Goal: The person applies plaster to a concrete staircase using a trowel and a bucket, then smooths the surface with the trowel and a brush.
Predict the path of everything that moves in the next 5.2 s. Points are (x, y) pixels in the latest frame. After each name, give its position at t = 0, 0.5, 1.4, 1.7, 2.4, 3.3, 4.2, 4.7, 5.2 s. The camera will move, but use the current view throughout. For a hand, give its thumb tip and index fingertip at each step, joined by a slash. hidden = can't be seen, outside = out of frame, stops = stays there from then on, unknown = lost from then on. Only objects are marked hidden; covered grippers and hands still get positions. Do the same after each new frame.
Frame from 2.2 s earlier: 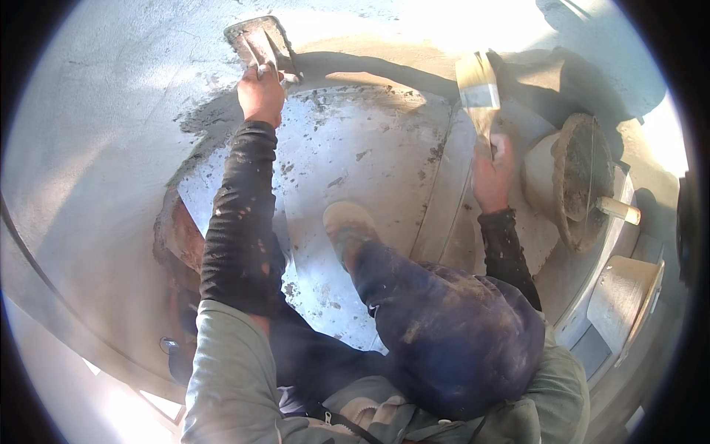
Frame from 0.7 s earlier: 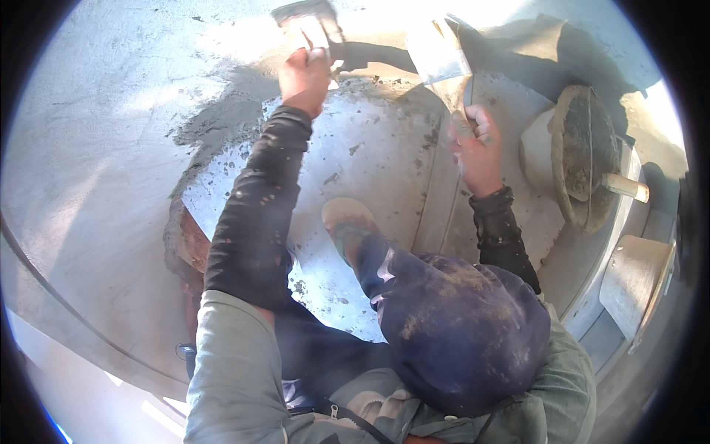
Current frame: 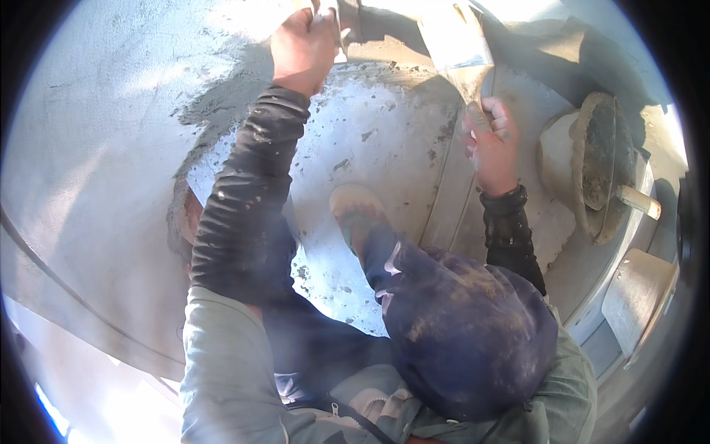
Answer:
metal plastering trowel: (330, 17) (290, 21) outside outside outside outside outside (260, 144) (225, 126)
wide wooden-handled paintbrush: (464, 58) (467, 53) (541, 98) (455, 55) (500, 156) (494, 144) (512, 147) (670, 239) (666, 306)
left hand: (322, 13)/(321, 30) (300, 40)/(303, 53) outside/(387, 1) (382, 3)/(379, 11) (528, 8)/(521, 22) (489, 3)/(476, 4) outside/(500, 4) (272, 166)/(276, 170) (252, 158)/(260, 146)
right hand: (467, 109)/(466, 106) (472, 107)/(472, 104) (514, 123)/(528, 126) (440, 107)/(457, 98) (501, 199)/(512, 185) (495, 194)/(506, 183) (505, 190)/(515, 180) (632, 284)/(649, 284) (658, 330)/(663, 337)

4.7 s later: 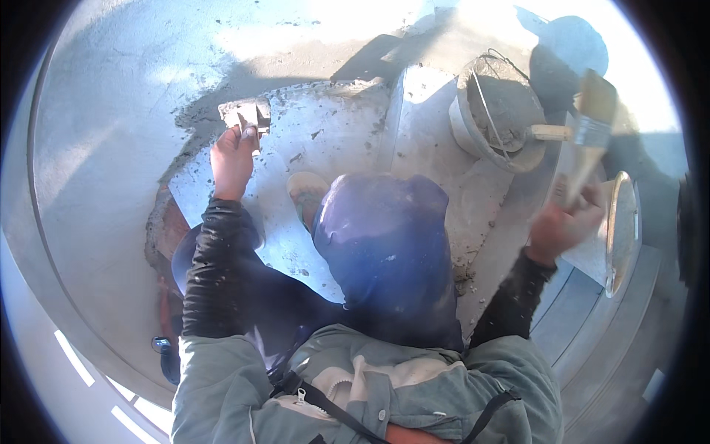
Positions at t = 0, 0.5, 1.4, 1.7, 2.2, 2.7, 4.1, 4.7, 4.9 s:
metal plastering trowel: (245, 115) (226, 98) (298, 56) (482, 12) (478, 26) (468, 22) (432, 17) (412, 49) (430, 38)
wide wooden-handled paintbrush: (589, 131) (637, 226) (625, 223) stops
left hand: (251, 129)/(253, 137) (239, 120)/(245, 116) (274, 124)/(270, 111) (295, 146)/(292, 130) (293, 167)/(299, 151) (292, 170)/(296, 155) (294, 170)/(296, 153) (283, 184)/(284, 164) (278, 187)/(279, 166)
right hand: (561, 176)/(586, 177) (635, 246)/(646, 254) (306, 98)/(310, 84) (463, 34)/(478, 35) (457, 46)/(465, 51) (449, 42)/(460, 40) (420, 35)/(423, 32) (396, 64)/(406, 63) (407, 51)/(413, 51)

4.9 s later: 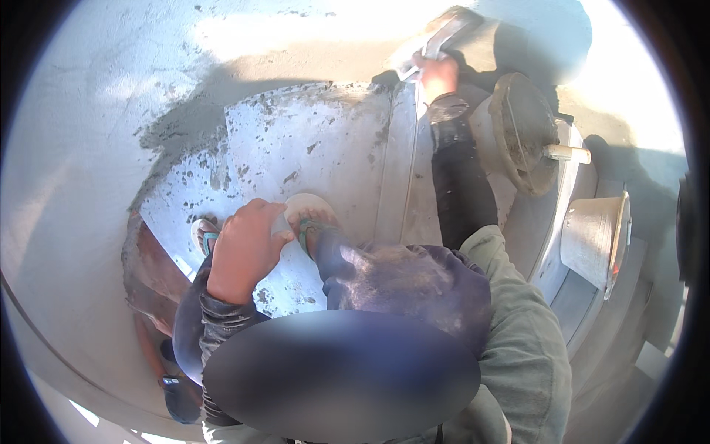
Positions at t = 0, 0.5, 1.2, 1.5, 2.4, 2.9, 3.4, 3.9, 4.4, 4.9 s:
metal plastering trowel: (435, 40) (406, 44) (467, 48) (479, 53) (443, 30) (404, 48) (479, 3) (407, 43) (417, 50) (410, 60)
left hand: (284, 237)/(279, 210) (286, 231)/(282, 201) (290, 230)/(286, 201) (301, 230)/(296, 202) (301, 232)/(292, 208) (295, 238)/(289, 209) (286, 244)/(278, 213) (280, 246)/(271, 215) (282, 248)/(273, 218) (280, 242)/(269, 214)
right hand: (409, 54)/(413, 53) (387, 66)/(392, 55) (473, 59)/(473, 52) (470, 68)/(470, 66) (426, 43)/(427, 42) (389, 66)/(391, 61) (459, 14)/(459, 11) (389, 61)/(390, 56) (394, 63)/(397, 57) (385, 74)/(384, 74)

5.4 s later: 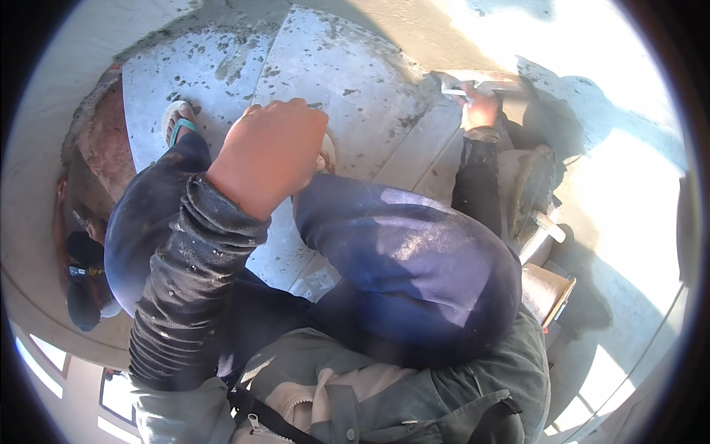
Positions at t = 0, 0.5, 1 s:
right hand: (465, 88)/(472, 80) (452, 83)/(454, 82) (458, 94)/(463, 91)

